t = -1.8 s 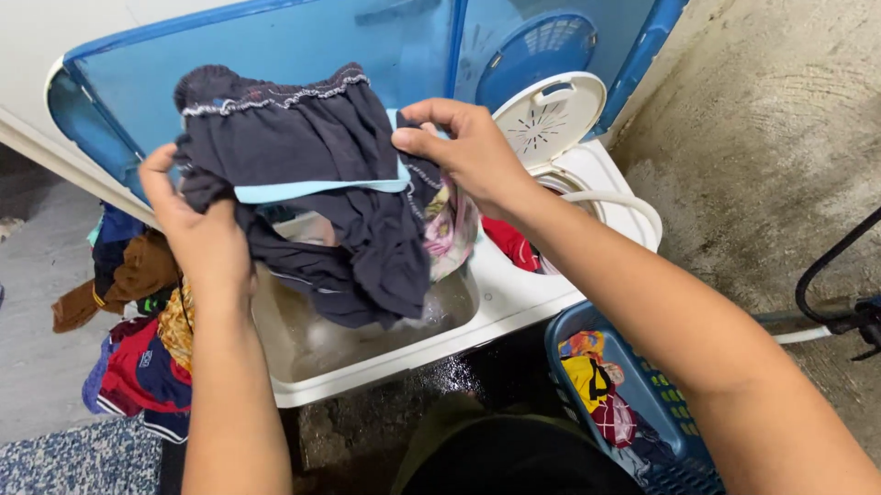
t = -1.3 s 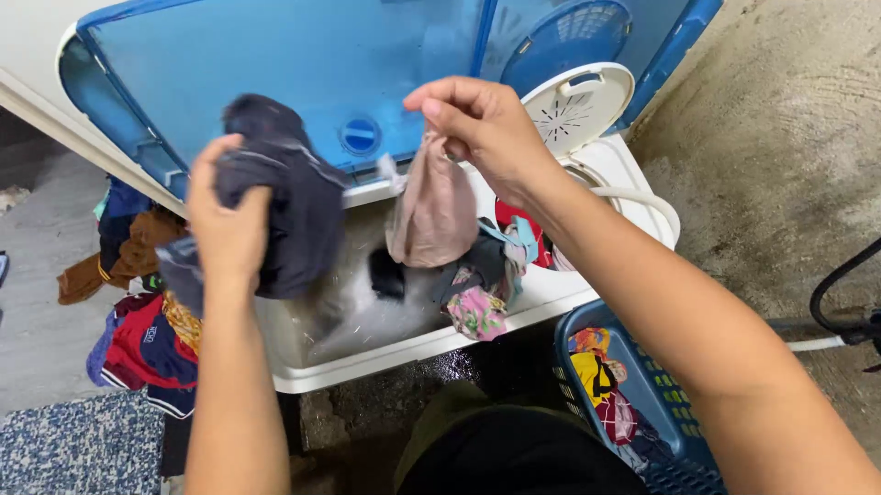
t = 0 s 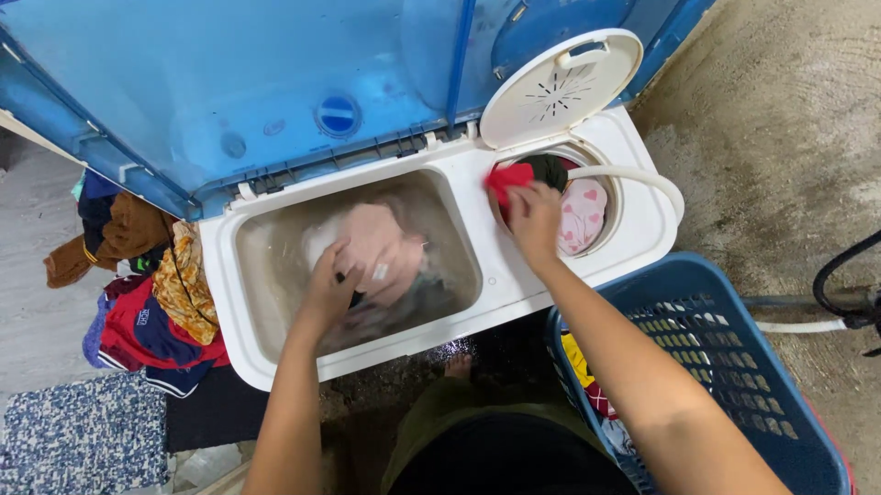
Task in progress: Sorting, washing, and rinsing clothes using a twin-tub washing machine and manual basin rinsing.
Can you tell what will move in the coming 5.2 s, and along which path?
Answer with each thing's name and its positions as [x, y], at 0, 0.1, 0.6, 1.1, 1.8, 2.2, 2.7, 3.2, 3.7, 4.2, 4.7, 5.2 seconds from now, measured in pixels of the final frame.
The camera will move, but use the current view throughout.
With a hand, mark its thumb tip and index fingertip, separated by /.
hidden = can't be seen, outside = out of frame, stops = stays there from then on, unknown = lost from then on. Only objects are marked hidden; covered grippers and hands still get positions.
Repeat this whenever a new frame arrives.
small red garment: [507, 182] [472, 168] [355, 260] stops
bundle of yellow and multicolored clothes: [584, 374] [584, 374] [584, 374] [584, 374] [597, 364] [586, 366] [601, 374] [588, 363] [596, 364] [722, 302] [617, 111] [355, 126]
left hand: [363, 266]/[348, 240] [368, 257]/[350, 225] [463, 228]/[451, 191] [639, 345]/[656, 326] [624, 351]/[631, 336] [626, 348]/[633, 333] [623, 347]/[631, 332] [624, 344]/[631, 329] [627, 342]/[635, 326] [686, 339]/[685, 272] [462, 189]/[462, 164] [248, 210]/[255, 199]
right hand: [513, 196]/[511, 191] [470, 192]/[469, 185] [593, 219]/[586, 208] [677, 383]/[683, 378] [577, 359]/[609, 326] [587, 356]/[598, 345] [603, 382]/[632, 362] [589, 373]/[591, 348] [601, 375]/[617, 351] [762, 339]/[775, 308] [768, 149]/[767, 51] [441, 90]/outside

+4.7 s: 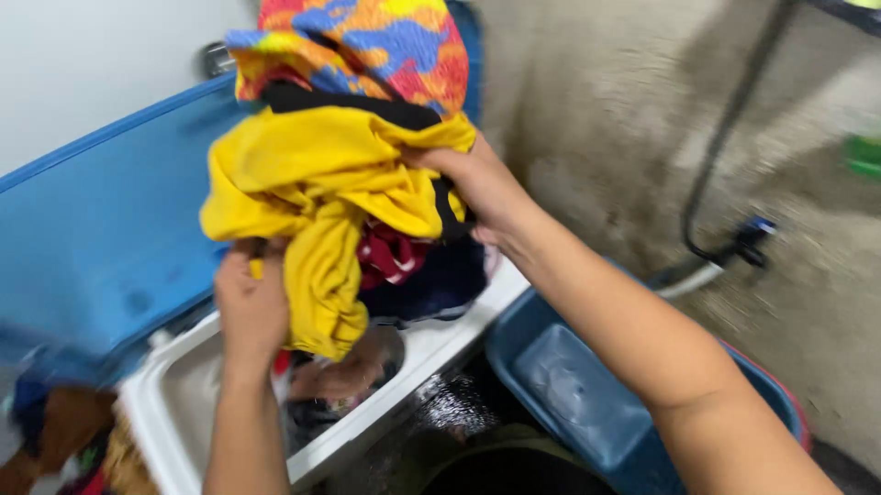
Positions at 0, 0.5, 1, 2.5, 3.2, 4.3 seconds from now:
bundle of yellow and multicolored clothes: [351, 165] [211, 227] [200, 212] [291, 366] [337, 334] hidden
blue laundry basket with red handle: [619, 399] [619, 399] [619, 399] [619, 399] [619, 399] [765, 487]
left hand: [287, 238]/[290, 225] [159, 312]/[166, 304] [241, 270]/[218, 241] [138, 343]/[124, 331] [511, 294]/[516, 274] [663, 360]/[679, 300]
right hand: [413, 159]/[400, 115] [240, 184]/[231, 108] [214, 196]/[197, 113] [284, 262]/[283, 259] [621, 292]/[622, 285] outside

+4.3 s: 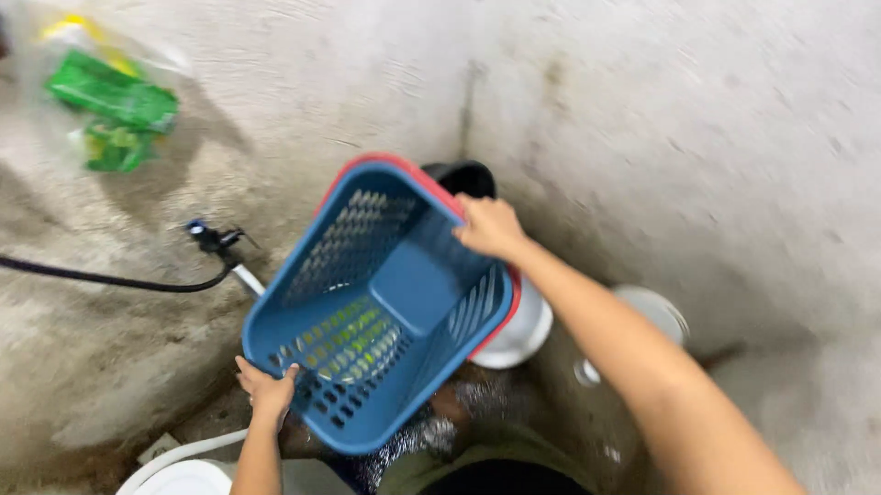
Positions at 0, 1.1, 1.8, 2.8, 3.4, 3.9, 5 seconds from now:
blue laundry basket with red handle: [381, 305] [678, 336] [654, 287] [657, 304] [700, 362] stops
large black basin: [461, 182] [461, 182] [461, 182] [461, 182] [461, 182] [461, 182] [466, 222]
left hand: [297, 364]/[232, 352] [518, 379]/[510, 370] [546, 354]/[539, 355] [576, 375]/[559, 355] [478, 336]/[468, 327] [351, 335]/[350, 328] [338, 336]/[338, 335]
right hand: [454, 232]/[459, 209] [747, 273]/[755, 257] [660, 267]/[666, 268] [676, 307]/[685, 310] [581, 269]/[580, 262] [445, 230]/[443, 221] [469, 253]/[462, 242]

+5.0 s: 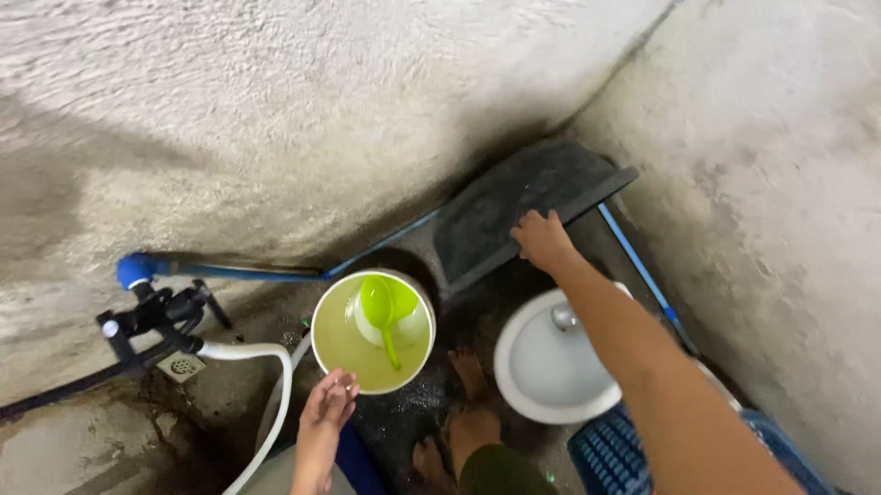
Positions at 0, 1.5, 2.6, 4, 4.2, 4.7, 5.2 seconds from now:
large black basin: [530, 209] [582, 271] [589, 308] stops
white water hose: [275, 426] [275, 426] [275, 426] [197, 471] outside [206, 388] [312, 393]
left hand: [338, 392]/[339, 375] [477, 391]/[479, 382] [502, 349]/[479, 331] outside outside outside [343, 436]/[356, 429]
right hand: [523, 254]/[517, 232] [783, 322]/[793, 304] [727, 362]/[709, 341] outside outside outside [295, 472]/[294, 468]

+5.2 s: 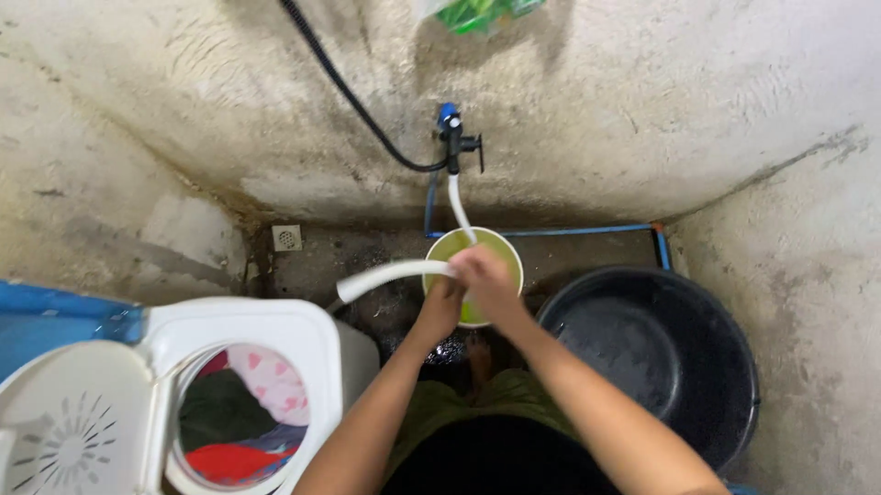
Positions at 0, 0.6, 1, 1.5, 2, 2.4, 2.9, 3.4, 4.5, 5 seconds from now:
white water hose: [420, 268] [344, 272] [320, 287] [355, 298] [382, 302] [491, 345] [541, 368] [567, 375] [586, 347] [569, 346]
black faucet handle: [454, 133] [454, 133] [454, 133] [474, 133] [511, 101] stops
left hand: [473, 280]/[471, 291] [394, 269]/[388, 266] [372, 262]/[362, 257] [401, 274]/[383, 264] [415, 291]/[411, 282] [516, 349]/[514, 335] [528, 380]/[541, 367] [545, 383]/[549, 372] [650, 376]/[642, 375] [638, 356]/[634, 350]
right hand: [456, 264]/[454, 262] [499, 145]/[500, 142] [489, 136]/[500, 120] [473, 154]/[467, 110] [474, 193]/[476, 163] [521, 326]/[510, 328] [614, 358]/[594, 353] [641, 366]/[645, 367] [666, 339]/[648, 326] [638, 376]/[629, 375]

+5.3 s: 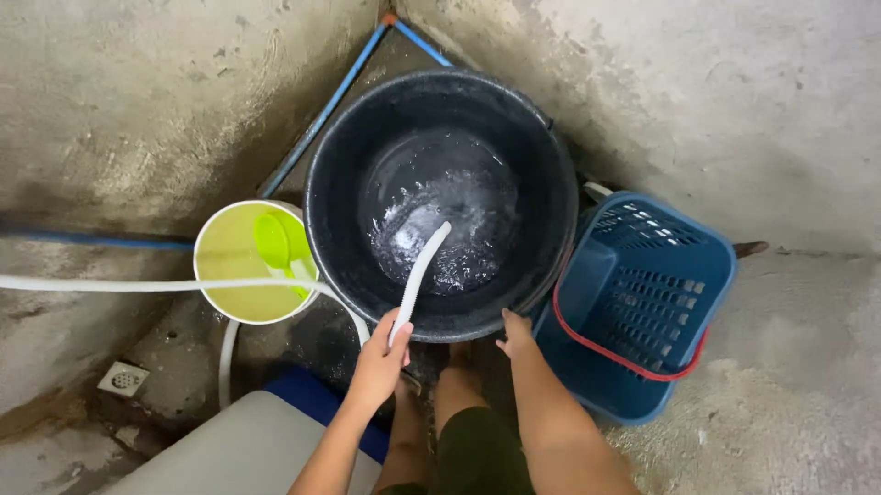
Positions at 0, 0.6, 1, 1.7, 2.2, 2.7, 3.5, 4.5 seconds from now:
large black basin: [440, 206] [427, 196] [359, 225] [315, 155] [313, 141] [412, 224] [415, 246] [415, 246]
white water hose: [409, 300] [375, 316] [312, 349] [272, 369] [254, 366] [299, 338] [351, 344] [373, 346]
left hand: [410, 327]/[411, 311] [382, 338]/[381, 321] [324, 363]/[321, 338] [282, 384]/[277, 354] [265, 384]/[262, 353] [306, 364]/[308, 336] [360, 354]/[355, 331] [297, 447]/[277, 438]
right hand: [505, 306]/[519, 314] [502, 264]/[502, 263] [378, 189]/[390, 192] [358, 185]/[376, 171] [379, 130]/[399, 123] [499, 241]/[516, 233] [392, 288]/[378, 289] [390, 231]/[370, 257]

